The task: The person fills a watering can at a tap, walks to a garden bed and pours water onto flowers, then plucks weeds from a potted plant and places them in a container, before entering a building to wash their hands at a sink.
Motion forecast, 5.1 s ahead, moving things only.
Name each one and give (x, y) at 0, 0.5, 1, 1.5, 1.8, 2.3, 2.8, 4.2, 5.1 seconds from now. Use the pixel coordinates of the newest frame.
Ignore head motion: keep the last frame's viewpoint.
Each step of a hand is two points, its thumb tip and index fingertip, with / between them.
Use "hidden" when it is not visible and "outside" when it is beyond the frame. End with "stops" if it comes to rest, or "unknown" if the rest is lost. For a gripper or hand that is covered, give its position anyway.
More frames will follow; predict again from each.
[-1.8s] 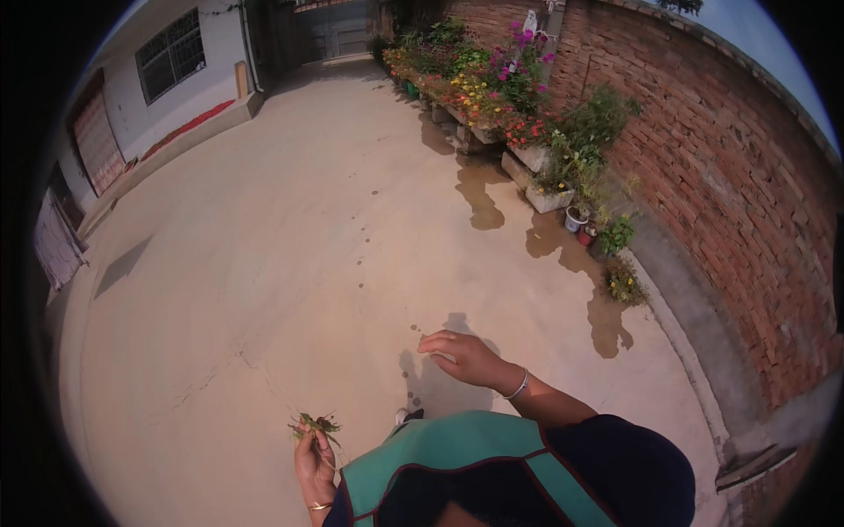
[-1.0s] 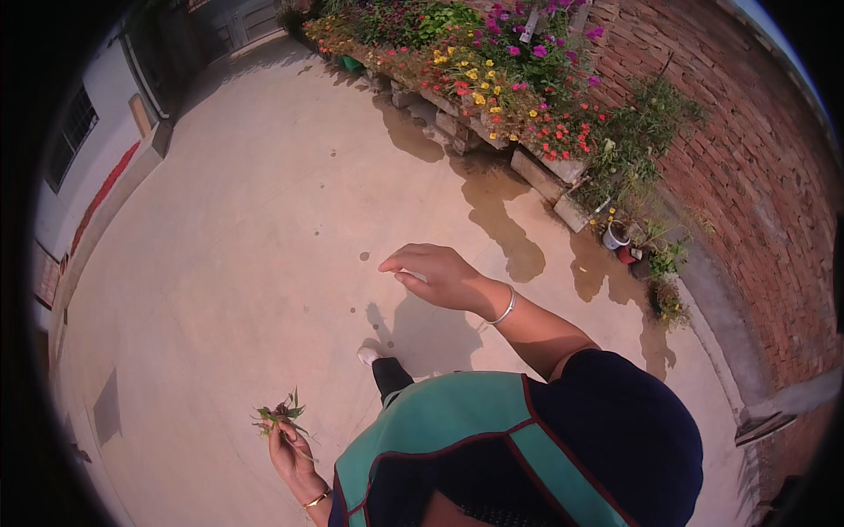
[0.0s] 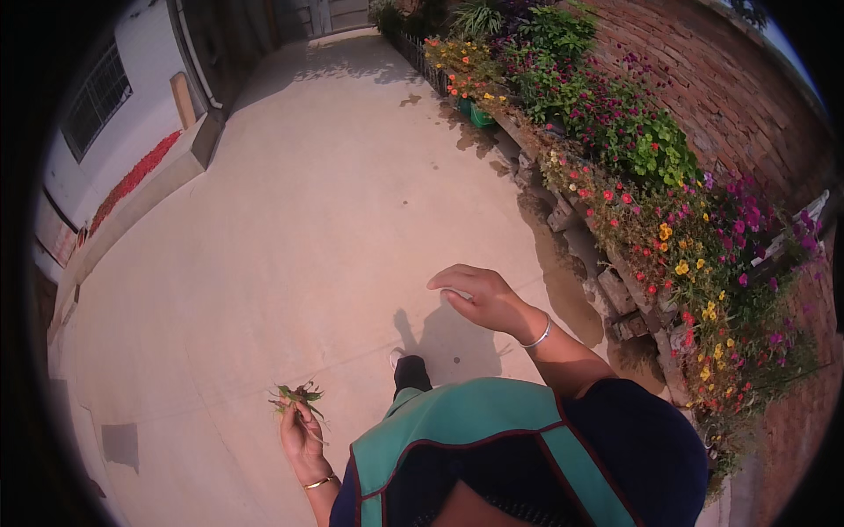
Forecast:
bunch of green weeds: (298, 395) (318, 131) (305, 89) (351, 35) (338, 37) (376, 15) (401, 14) hidden hidden
left hand: (288, 403)/(284, 391) (310, 131)/(311, 127) (300, 89)/(300, 88) (350, 34)/(351, 33) (335, 36)/(335, 35) (374, 15)/(375, 15) (400, 14)/(402, 14) (429, 44)/(431, 46) (422, 38)/(423, 39)
right hand: (449, 295)/(437, 287) (426, 126)/(423, 123) (363, 55)/(360, 53) (377, 31)/(376, 29) (370, 18)/(368, 17) (398, 14)/(398, 14) (423, 18)/(423, 19) (435, 40)/(435, 42) (423, 37)/(423, 37)

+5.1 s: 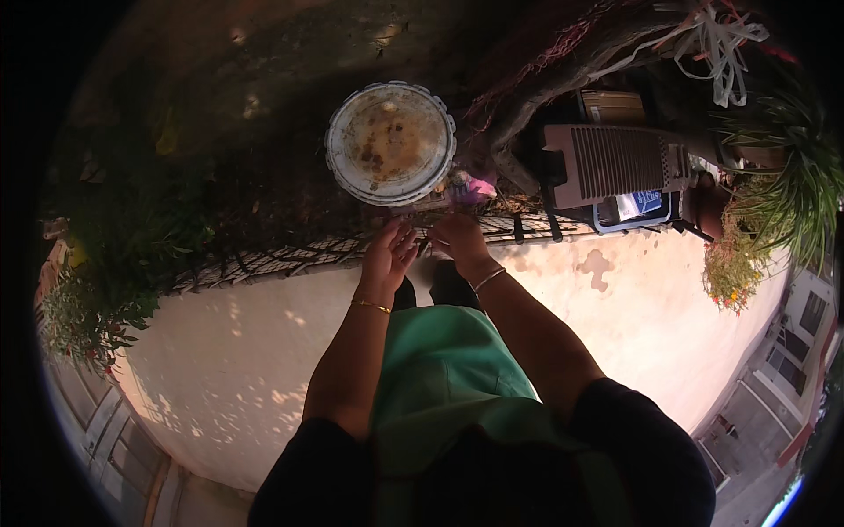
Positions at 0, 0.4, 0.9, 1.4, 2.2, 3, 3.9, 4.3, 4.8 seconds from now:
left hand: (388, 228)/(394, 221) (528, 353)/(538, 349) (696, 375)/(692, 376) (750, 355)/(746, 357) (775, 312)/(774, 312) (789, 289)/(788, 289) (798, 259)/(797, 260) (803, 251)/(802, 253) (803, 244)/(802, 245)
right hand: (433, 230)/(434, 233) (555, 416)/(542, 392) (649, 439)/(647, 425) (714, 402)/(712, 394) (755, 350)/(754, 346) (785, 317)/(786, 315) (796, 281)/(795, 280) (798, 273)/(797, 273) (801, 261)/(801, 261)

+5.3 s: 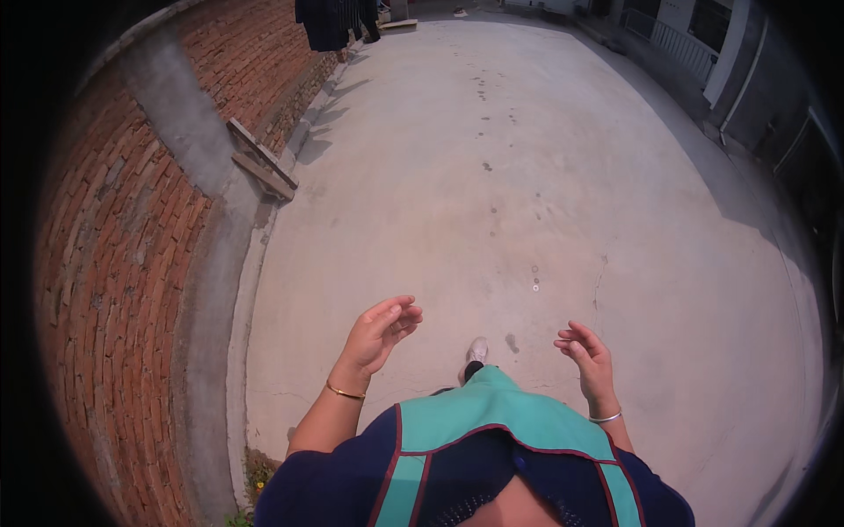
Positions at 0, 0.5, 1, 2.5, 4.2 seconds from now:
left hand: (396, 308)/(409, 301) (388, 129)/(394, 130) (434, 48)/(440, 51) (434, 13)/(435, 14) outside
right hand: (571, 345)/(568, 326) (486, 97)/(482, 94) (495, 61)/(496, 62) (461, 7)/(460, 7) outside

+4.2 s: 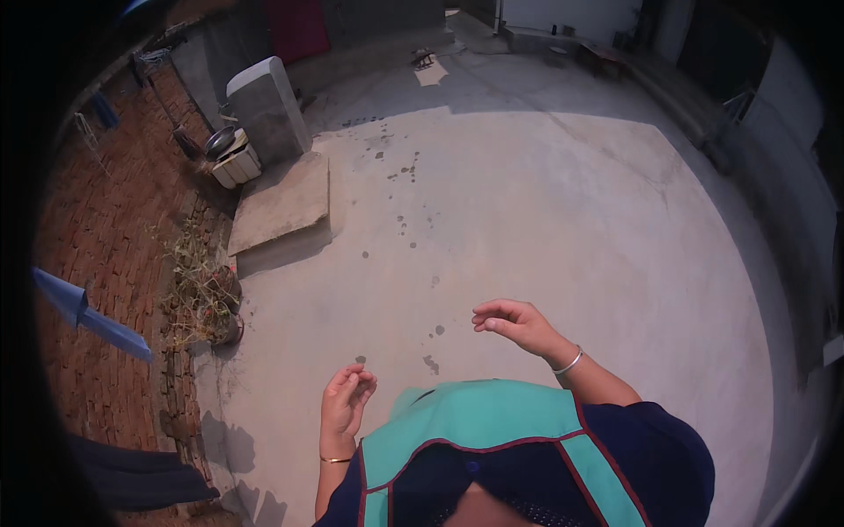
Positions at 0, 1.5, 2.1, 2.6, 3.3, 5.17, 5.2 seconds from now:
left hand: (350, 373)/(356, 366) (338, 50)/(338, 51) (323, 46)/(324, 46) (322, 33)/(322, 33) (307, 27)/(308, 27) (292, 8)/(292, 8) (293, 8)/(293, 8)
right hand: (485, 316)/(472, 307) (377, 50)/(377, 50) (352, 32)/(351, 32) (351, 30)/(351, 30) (322, 20)/(321, 20) (303, 3)/(302, 5) (304, 3)/(303, 4)

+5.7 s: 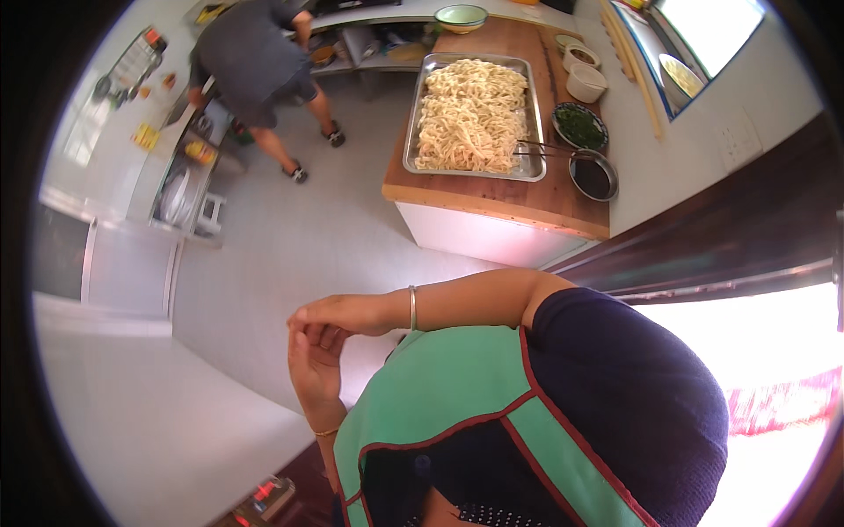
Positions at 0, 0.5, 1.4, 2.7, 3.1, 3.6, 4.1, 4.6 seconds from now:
pair of dark chopsticks: (541, 149) (541, 149) (536, 122) (527, 132) (518, 149) (526, 161) (537, 105) (551, 148)
pile of pale noodles: (471, 116) (471, 116) (471, 116) (478, 115) (478, 121) (479, 136) (481, 116) (481, 131)
left hand: (291, 342)/(298, 313) (335, 164)/(350, 162) (421, 94)/(436, 96) (415, 124)/(417, 126) stops
right hand: (305, 316)/(294, 313) (529, 169)/(529, 164) (534, 111)/(537, 120) (558, 138)/(546, 133) (553, 150)/(541, 149) (561, 163)/(548, 164) (576, 113)/(561, 106) (585, 140)/(573, 145)

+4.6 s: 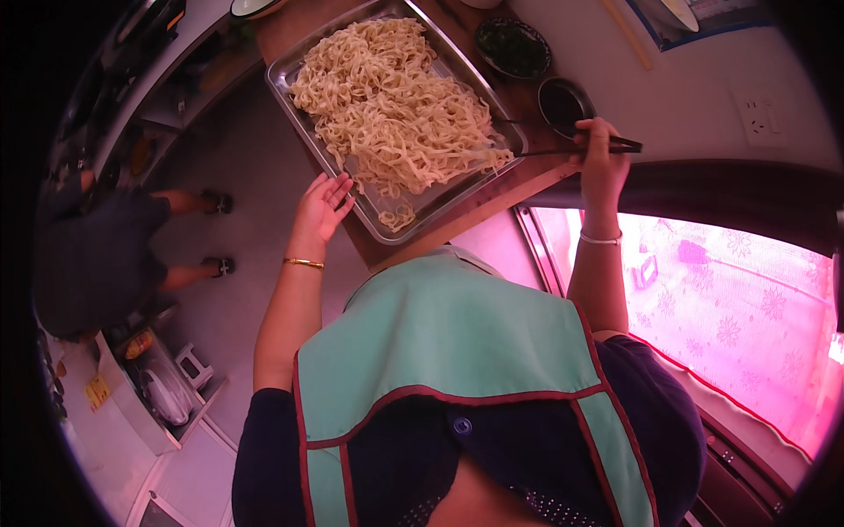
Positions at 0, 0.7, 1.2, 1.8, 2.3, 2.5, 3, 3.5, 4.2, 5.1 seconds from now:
pair of dark chopsticks: (554, 142) (490, 22) (394, 52) outside (458, 40) (399, 57) (483, 36) (537, 74) (503, 177) hidden
pile of pale noodles: (393, 112) (393, 112) (369, 110) (377, 86) (388, 109) (371, 107) (387, 105) stops
left hand: (329, 180)/(328, 173) (335, 183)/(332, 175) (341, 186)/(333, 180) (341, 184)/(334, 177) (339, 185)/(332, 180) (340, 184)/(333, 178) (340, 186)/(332, 182) (337, 180)/(327, 172) (326, 176)/(316, 167) (185, 425)/(185, 415)
right hand: (593, 119)/(574, 124) outside/(522, 1) (423, 38)/(406, 45) outside (501, 23)/(484, 29) (436, 42)/(419, 46) (518, 22)/(500, 25) (548, 59)/(534, 67) (503, 183)/(491, 181) (187, 382)/(183, 368)

